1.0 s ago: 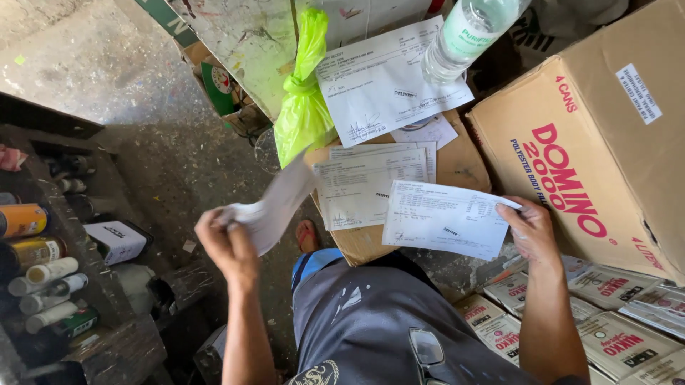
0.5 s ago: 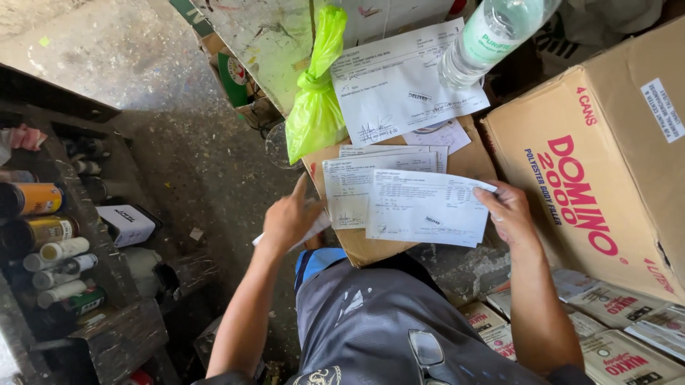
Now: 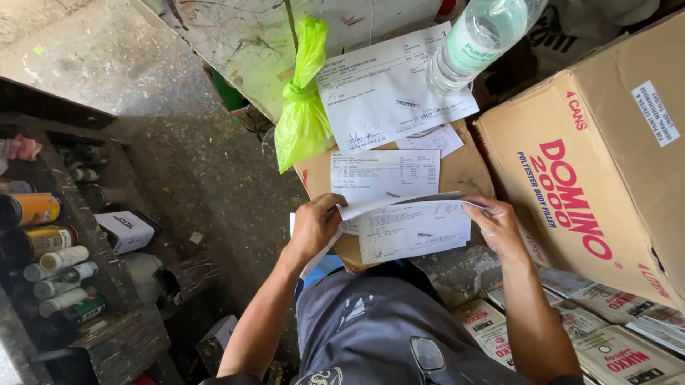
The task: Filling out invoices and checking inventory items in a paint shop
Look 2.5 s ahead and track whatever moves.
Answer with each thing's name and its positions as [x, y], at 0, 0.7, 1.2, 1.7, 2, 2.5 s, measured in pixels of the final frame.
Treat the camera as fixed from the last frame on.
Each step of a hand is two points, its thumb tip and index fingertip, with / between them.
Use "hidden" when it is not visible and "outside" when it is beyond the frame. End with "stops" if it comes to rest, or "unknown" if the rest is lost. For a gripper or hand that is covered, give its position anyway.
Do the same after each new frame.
single white invoice sheet: [319, 252] [293, 261] [244, 261] [273, 243] [303, 275] [337, 189]
bunch of white invoices: [412, 226] [388, 187] [388, 180] stops
left hand: [338, 211]/[347, 202] [307, 218]/[291, 219] [317, 263]/[321, 236] [339, 256]/[348, 225] [352, 224]/[354, 203] [348, 127]/[356, 146]
right hand: [458, 205]/[458, 200] [435, 182]/[462, 154] [368, 227]/[369, 211] [454, 94]/[574, 43] [439, 50]/outside [438, 51]/outside

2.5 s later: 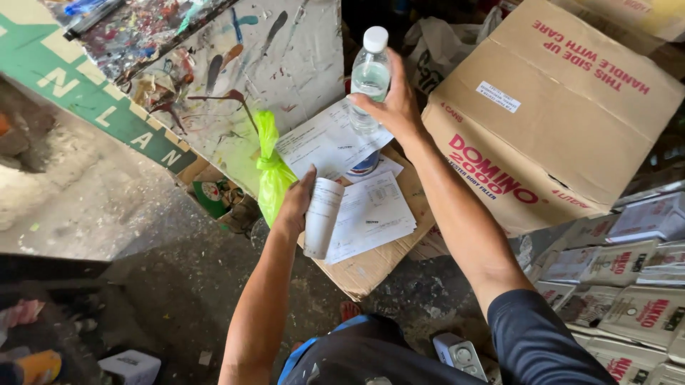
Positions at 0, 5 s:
clear plastic water bottle: [370, 81] [359, 91]
right hand: [353, 98]/[387, 50] [364, 248]/[378, 225]

